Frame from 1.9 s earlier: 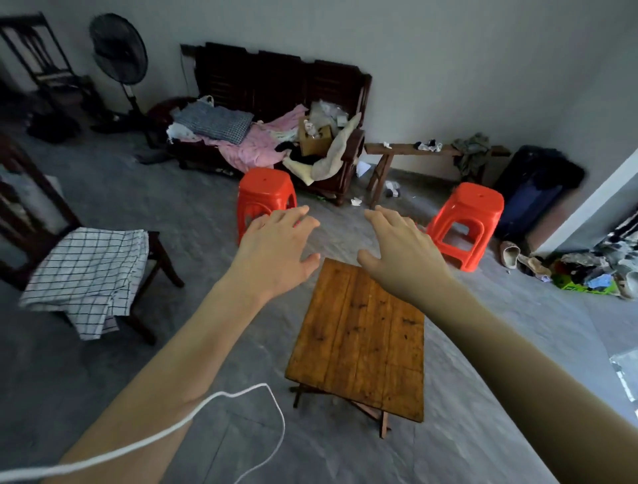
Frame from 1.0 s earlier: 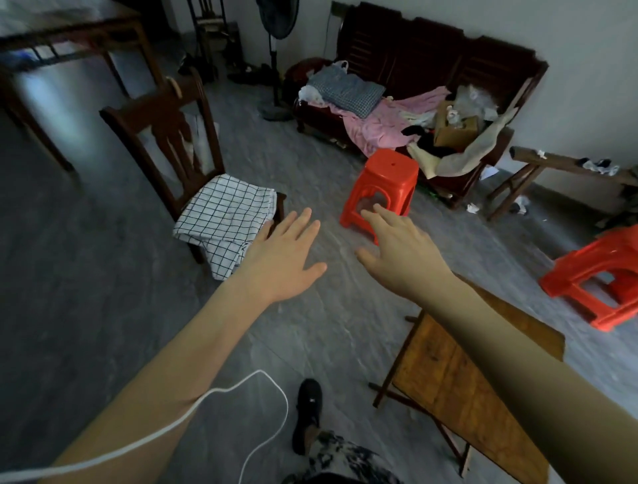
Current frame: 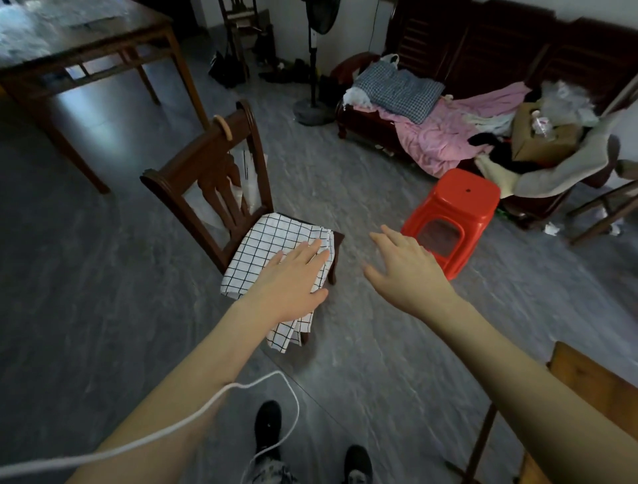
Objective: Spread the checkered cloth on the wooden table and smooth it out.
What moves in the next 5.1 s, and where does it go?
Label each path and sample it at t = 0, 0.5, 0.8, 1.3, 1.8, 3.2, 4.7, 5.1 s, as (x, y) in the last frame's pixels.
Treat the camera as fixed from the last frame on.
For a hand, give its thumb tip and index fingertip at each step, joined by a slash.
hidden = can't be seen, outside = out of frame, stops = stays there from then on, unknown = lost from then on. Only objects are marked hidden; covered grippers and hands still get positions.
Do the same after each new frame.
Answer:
white checkered cloth: (271, 257) (271, 257) (271, 257) (271, 257) (282, 263) (421, 371) outside outside
left hand: (326, 285)/(327, 243) (280, 259)/(288, 235) (277, 272)/(282, 254) (286, 303)/(290, 279) (281, 299)/(284, 292) (508, 378)/(514, 359) outside outside
right hand: (365, 265)/(370, 234) (310, 263)/(322, 240) (301, 272)/(311, 255) (304, 305)/(304, 286) (300, 312)/(303, 292) (585, 412)/(567, 379) unknown

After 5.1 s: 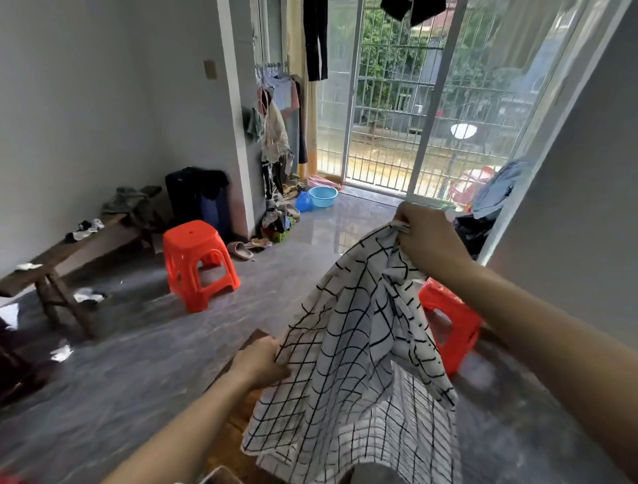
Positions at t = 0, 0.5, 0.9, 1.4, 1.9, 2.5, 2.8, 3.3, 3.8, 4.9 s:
white checkered cloth: (354, 374) (360, 304) (360, 290) (371, 285) (384, 242) (372, 193) (332, 198) (306, 277) (286, 359) (238, 418)
left hand: (291, 367)/(286, 355) (269, 242)/(267, 251) (267, 232)/(273, 228) (280, 246)/(278, 246) (292, 187)/(285, 187) (294, 114)/(285, 106) (281, 146)/(272, 139) (228, 240)/(243, 239) (198, 335)/(201, 328) (120, 420)/(126, 424)
right hand: (404, 227)/(397, 228) (436, 249)/(430, 226) (435, 259)/(434, 234) (467, 237)/(458, 237) (474, 196)/(466, 198) (534, 164)/(524, 159) (509, 212)/(496, 211) (454, 336)/(447, 331) (399, 442)/(396, 431) outside

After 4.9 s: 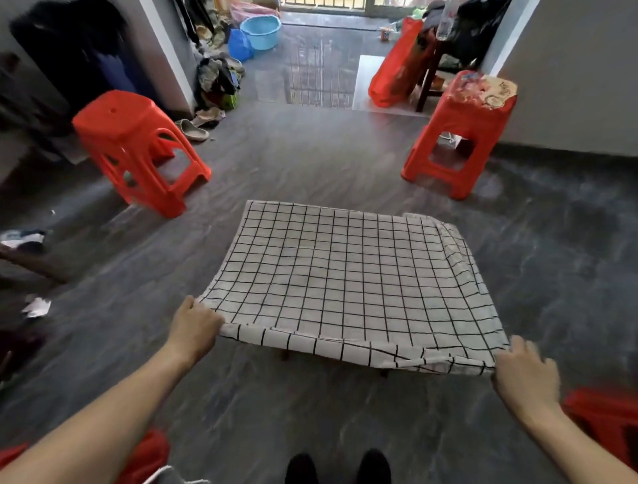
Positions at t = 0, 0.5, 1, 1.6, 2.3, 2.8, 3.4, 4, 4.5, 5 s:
white checkered cloth: (349, 284) (349, 303) (352, 312) (350, 314) (355, 315) (353, 315) (348, 311) (357, 290) (359, 287) (362, 288)
left hand: (193, 339)/(203, 340) (203, 368)/(238, 339) (216, 383)/(228, 376) (219, 381)/(244, 354) (204, 390)/(252, 360) (204, 410)/(251, 371) (228, 385)/(251, 358) (303, 362)/(312, 342) (376, 352)/(385, 330) (395, 342)/(407, 306)
right hand: (512, 382)/(508, 374) (485, 405)/(471, 385) (496, 443)/(483, 428) (456, 426)/(469, 421) (485, 426)/(487, 412) (498, 440)/(495, 407) (472, 431)/(466, 426) (437, 404)/(443, 383) (459, 377)/(463, 370) (464, 328)/(475, 343)

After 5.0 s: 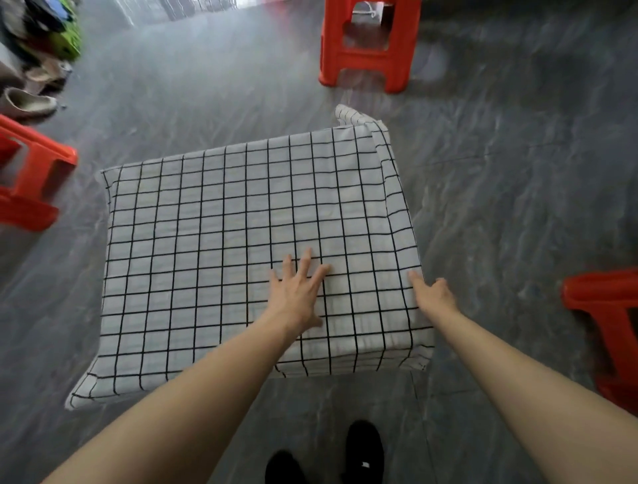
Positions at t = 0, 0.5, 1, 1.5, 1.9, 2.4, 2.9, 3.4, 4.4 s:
white checkered cloth: (257, 259) (261, 253) (246, 249) (248, 229) (251, 220) (255, 218) (261, 227) (262, 223) (261, 221)
left hand: (321, 321)/(327, 264) (328, 317)/(335, 254) (335, 269)/(329, 246) (327, 188)/(323, 132) stops
right hand: (412, 270)/(434, 282) (439, 265)/(441, 248) (348, 268)/(361, 216) (347, 229)/(355, 214) (353, 142)/(337, 125) (384, 110)/(396, 132) (420, 132)/(424, 131) (361, 176)/(351, 156) (388, 107)/(392, 100)

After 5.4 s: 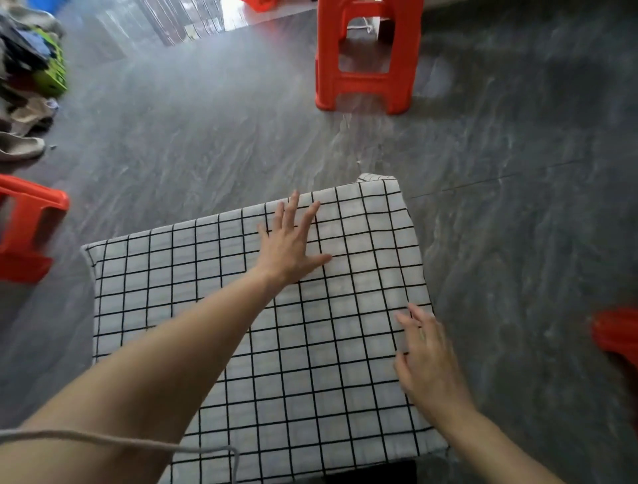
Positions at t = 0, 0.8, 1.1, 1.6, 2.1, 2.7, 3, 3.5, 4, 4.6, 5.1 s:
white checkered cloth: (261, 339) (265, 336) (250, 352) (240, 351) (250, 341) (247, 345) (255, 337) (240, 350) (236, 348) (226, 343) (231, 349)
left hand: (331, 258)/(318, 201) outside (115, 471)/(115, 425) (202, 465)/(208, 408) (217, 452)/(207, 406) (219, 454)/(210, 407) (218, 453)/(210, 406) (218, 454)/(210, 405) (176, 481)/(176, 435) outside (179, 432)/(172, 360)
right hand: (400, 359)/(396, 321) (327, 395)/(324, 338) (314, 399)/(301, 349) (229, 467)/(233, 414) (423, 442)/(439, 404) (271, 454)/(263, 426) (457, 446)/(466, 422) (247, 443)/(249, 402) (239, 442)/(246, 396) (236, 446)/(250, 392) (230, 451)/(241, 395)

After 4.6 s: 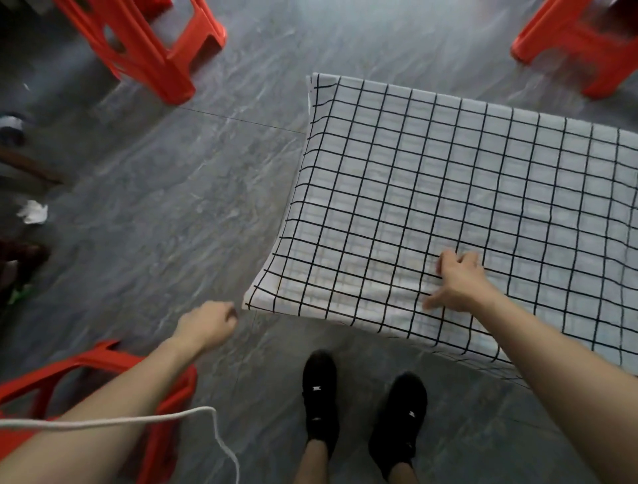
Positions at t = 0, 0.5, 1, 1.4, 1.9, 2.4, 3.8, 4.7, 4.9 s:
white checkered cloth: (459, 215) (466, 221) (467, 219) (476, 225) (477, 215) (470, 205) (455, 218) (457, 205) (457, 205)
left hand: (229, 317)/(231, 317) (383, 270)/(390, 209) (373, 288)/(387, 208) (385, 273)/(395, 208) (439, 144)/(444, 116) (430, 127)/(434, 98) (449, 161)/(455, 134) (453, 170)/(454, 132) (453, 170)/(457, 133)
right hand: (420, 305)/(442, 269) (421, 305)/(442, 267) (426, 301)/(442, 261) (433, 296)/(445, 260) (481, 138)/(497, 121) (474, 133)/(489, 110) (476, 173)/(485, 147) (464, 130)/(472, 108) (524, 134)/(536, 112)

